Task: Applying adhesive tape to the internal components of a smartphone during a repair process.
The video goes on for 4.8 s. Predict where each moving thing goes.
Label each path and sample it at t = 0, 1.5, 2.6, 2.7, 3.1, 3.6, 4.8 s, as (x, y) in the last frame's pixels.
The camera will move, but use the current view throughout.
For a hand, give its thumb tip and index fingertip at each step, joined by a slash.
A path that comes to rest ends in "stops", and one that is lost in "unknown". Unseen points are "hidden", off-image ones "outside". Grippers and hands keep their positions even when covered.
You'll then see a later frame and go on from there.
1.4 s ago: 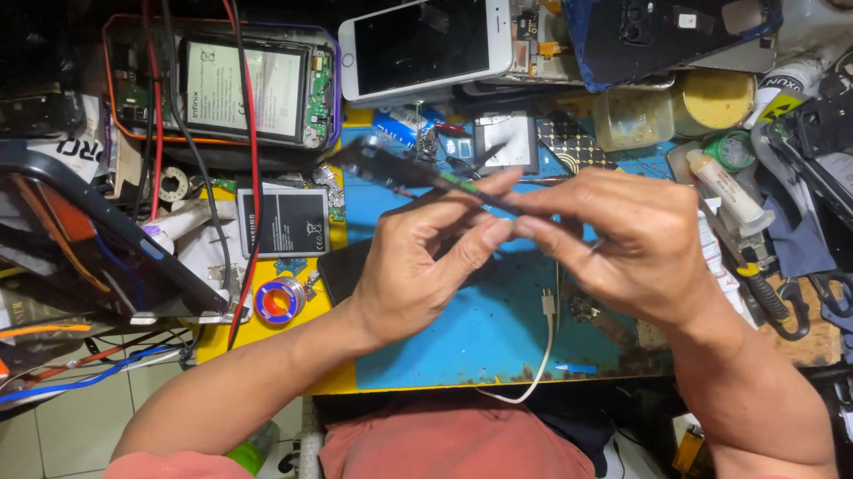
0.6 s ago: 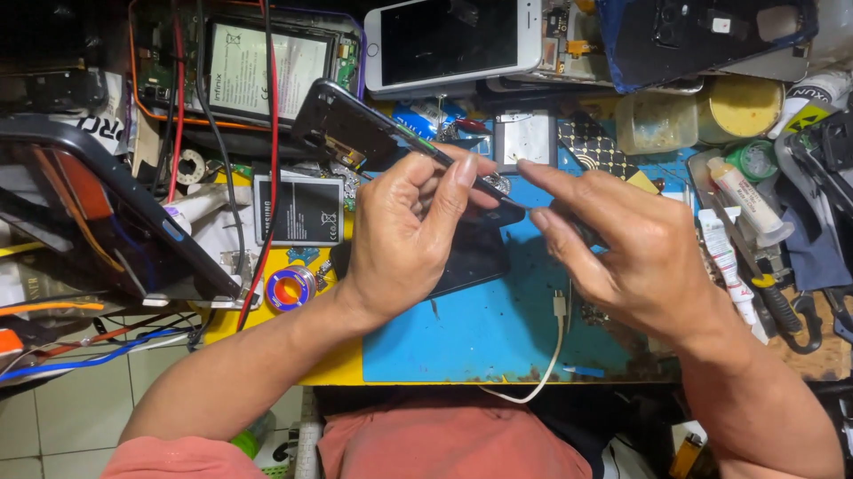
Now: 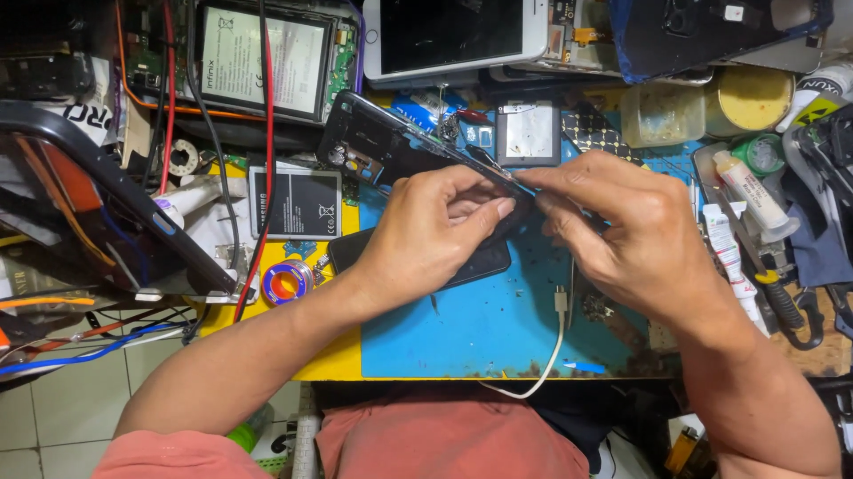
black smartphone mid-frame: (426, 166) (413, 151) (418, 156) (416, 155) (409, 156) (406, 147) (418, 145)
left hand: (510, 205)/(512, 199) (508, 207)/(501, 215) (497, 179)/(521, 169) (499, 180)/(513, 166) (495, 186)/(502, 194) (488, 168)/(501, 154) (508, 217)/(501, 124)
right hand: (544, 196)/(521, 178) (528, 213)/(518, 190) (530, 194)/(520, 188) (530, 195)/(520, 189) (524, 206)/(516, 199) (526, 202)/(524, 183) (520, 204)/(524, 199)

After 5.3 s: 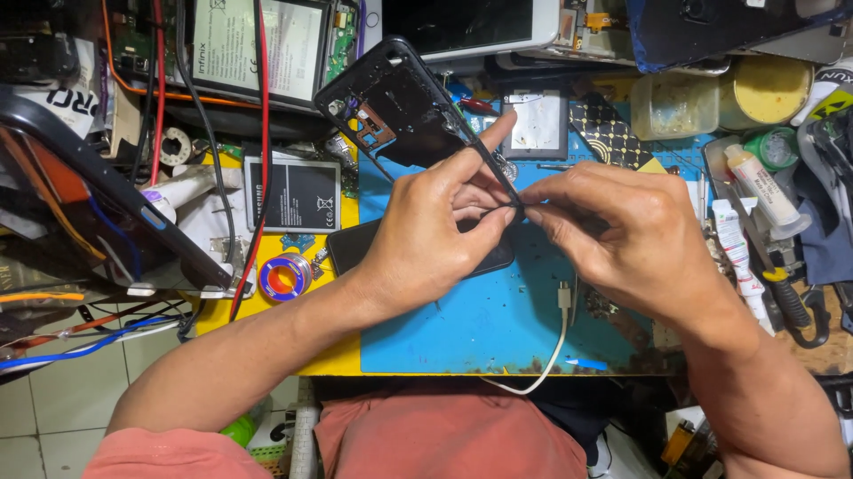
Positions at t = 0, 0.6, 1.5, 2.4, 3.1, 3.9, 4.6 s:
black smartphone mid-frame: (424, 138) (423, 140) (416, 147) (410, 152) (414, 153) (415, 148) (427, 154)
left hand: (511, 214)/(512, 120) (508, 214)/(519, 172) (481, 154)/(510, 161) (497, 176)/(515, 174) (497, 180)/(513, 192) (493, 169)/(518, 159) (497, 168)/(522, 155)
right hand: (532, 211)/(528, 200) (520, 206)/(527, 201) (523, 203)/(519, 204) (530, 195)/(527, 183) (523, 191)/(527, 190) (528, 193)/(506, 187) (571, 179)/(574, 173)

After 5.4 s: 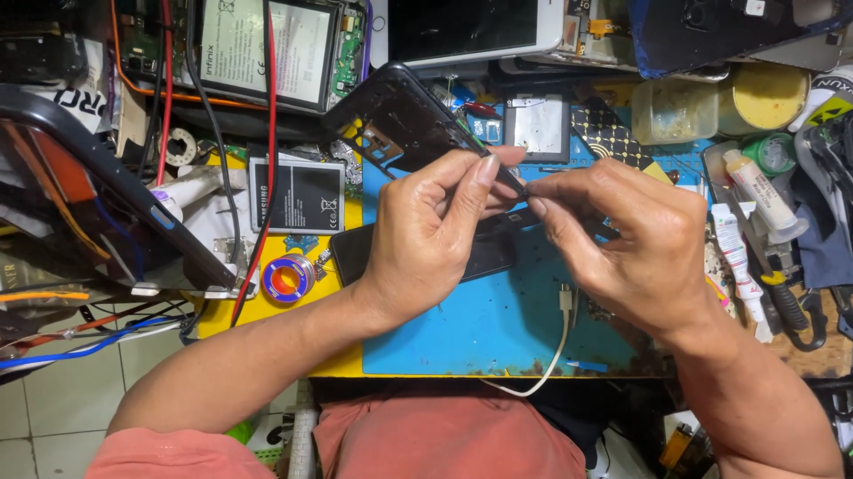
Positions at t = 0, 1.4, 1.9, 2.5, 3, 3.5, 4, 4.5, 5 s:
black smartphone mid-frame: (433, 154) (439, 159) (443, 160) (454, 165) (493, 179) (528, 164) (495, 274) (483, 280) (484, 270)
left hand: (491, 168)/(521, 159) (502, 178)/(522, 174) (501, 171)/(523, 170) (513, 179)/(540, 178) (523, 200)/(556, 203) (499, 212)/(513, 227) (493, 230)/(530, 218) (493, 241)/(513, 236) (505, 246)/(519, 252)
right hand: (533, 196)/(539, 193) (536, 186)/(530, 187) (566, 227)/(575, 215) (543, 204)/(544, 185) (536, 212)/(551, 235) (611, 181)/(600, 165) (538, 234)/(537, 223) (568, 226)/(555, 202) (557, 233)/(537, 226)

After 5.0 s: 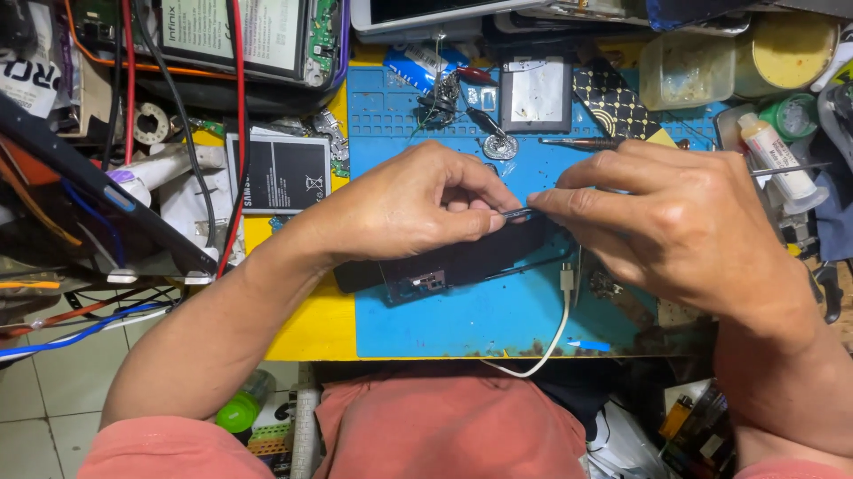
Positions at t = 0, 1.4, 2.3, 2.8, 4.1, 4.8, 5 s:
black smartphone mid-frame: (480, 250) (478, 248) (478, 228) (489, 221) (488, 240) (495, 208) (494, 207)
thin metal pick tool: (686, 190) (678, 194) (658, 189) (648, 189) (665, 206) (646, 194) (643, 198)
left hand: (502, 224)/(517, 230) (510, 210)/(518, 227) (495, 191)/(519, 194) (495, 183)/(510, 193) (510, 205)/(522, 220) (492, 174)/(526, 162) (494, 180)/(529, 168)
right hand: (557, 209)/(536, 201) (553, 195)/(530, 204) (569, 175)/(517, 189) (549, 179)/(515, 190) (552, 198)/(518, 207) (523, 204)/(514, 209) (573, 160)/(561, 158)

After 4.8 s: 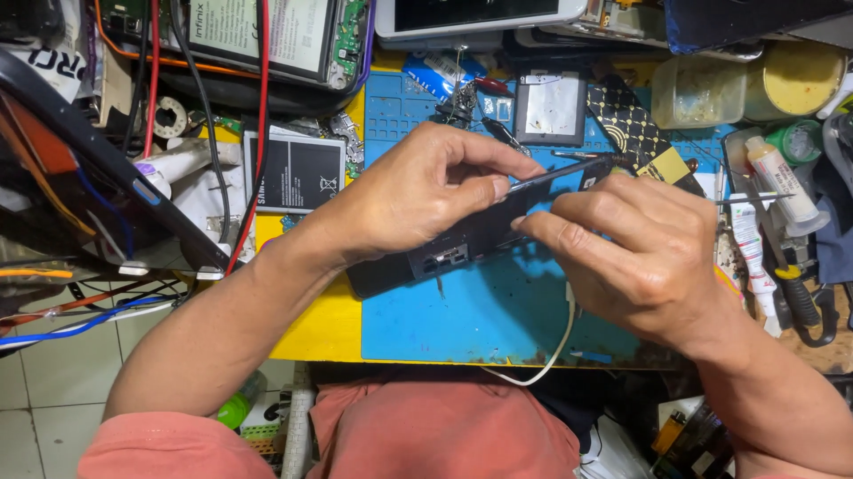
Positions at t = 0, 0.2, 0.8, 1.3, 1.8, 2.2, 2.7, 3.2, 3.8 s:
black smartphone mid-frame: (507, 217) (506, 216) (510, 241) (520, 241) (540, 223) (540, 223) (544, 226) (538, 205) (543, 222)
thin metal pick tool: (660, 210) (657, 215) (650, 228) (643, 226) (654, 234) (663, 234) (660, 235) (655, 270) (654, 243)
left hand: (506, 184)/(540, 173) (507, 190)/(542, 179) (519, 202)/(557, 187) (519, 209)/(556, 198) (529, 197)/(568, 182) (532, 198)/(567, 179) (536, 206)/(570, 186) (525, 183)/(559, 164) (535, 202)/(566, 186)
right hand: (537, 215)/(527, 220) (587, 174)/(576, 171) (566, 182)/(548, 186) (563, 196)/(568, 208) (580, 193)/(583, 206) (594, 168)/(558, 177) (586, 186)/(581, 198) (573, 232)/(578, 243) (578, 187)/(564, 199)

